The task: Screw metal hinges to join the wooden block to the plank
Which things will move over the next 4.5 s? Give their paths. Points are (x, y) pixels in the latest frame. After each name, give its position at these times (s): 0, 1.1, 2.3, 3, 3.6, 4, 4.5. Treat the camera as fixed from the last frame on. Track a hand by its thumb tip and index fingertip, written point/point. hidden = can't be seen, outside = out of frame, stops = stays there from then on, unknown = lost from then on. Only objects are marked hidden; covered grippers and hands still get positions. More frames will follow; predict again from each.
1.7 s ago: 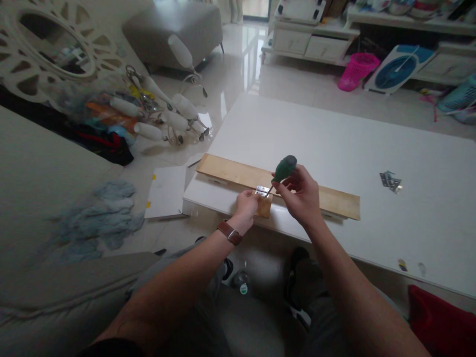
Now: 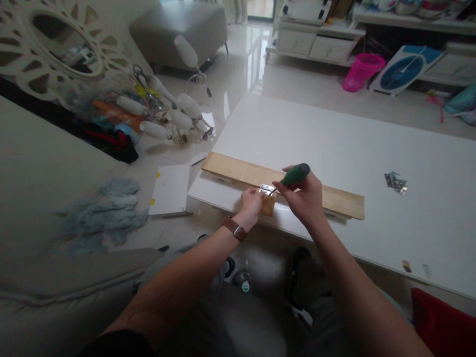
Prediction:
green-handled screwdriver: (292, 178) (287, 172) (286, 169) (287, 169) (288, 170) (285, 169) (287, 172)

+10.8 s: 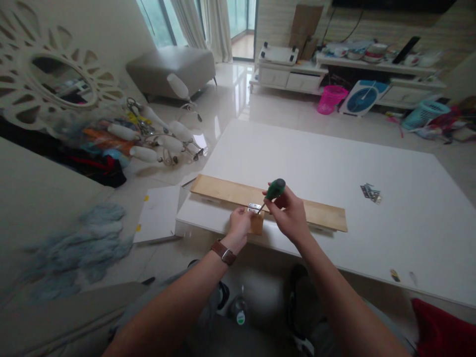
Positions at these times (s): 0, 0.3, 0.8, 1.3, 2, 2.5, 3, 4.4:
right hand: (265, 201)/(266, 193) (264, 200)/(266, 191) (265, 199)/(268, 183) (265, 199)/(270, 186) (267, 201)/(266, 186) (268, 200)/(270, 184) (266, 196)/(272, 184) (262, 193)/(274, 194)

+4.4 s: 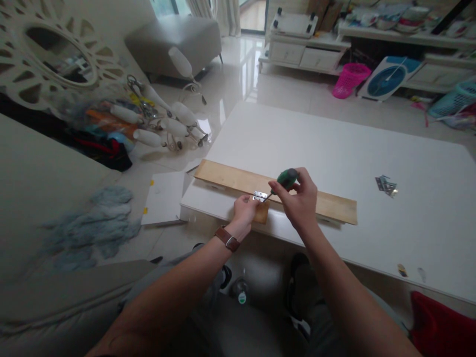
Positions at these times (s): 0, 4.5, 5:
green-handled screwdriver: (285, 180) (238, 233) (300, 190)
left hand: (260, 201)/(256, 199) (257, 216)/(254, 208) (241, 209)/(243, 208)
right hand: (270, 180)/(282, 182) (222, 247)/(217, 233) (275, 186)/(280, 190)

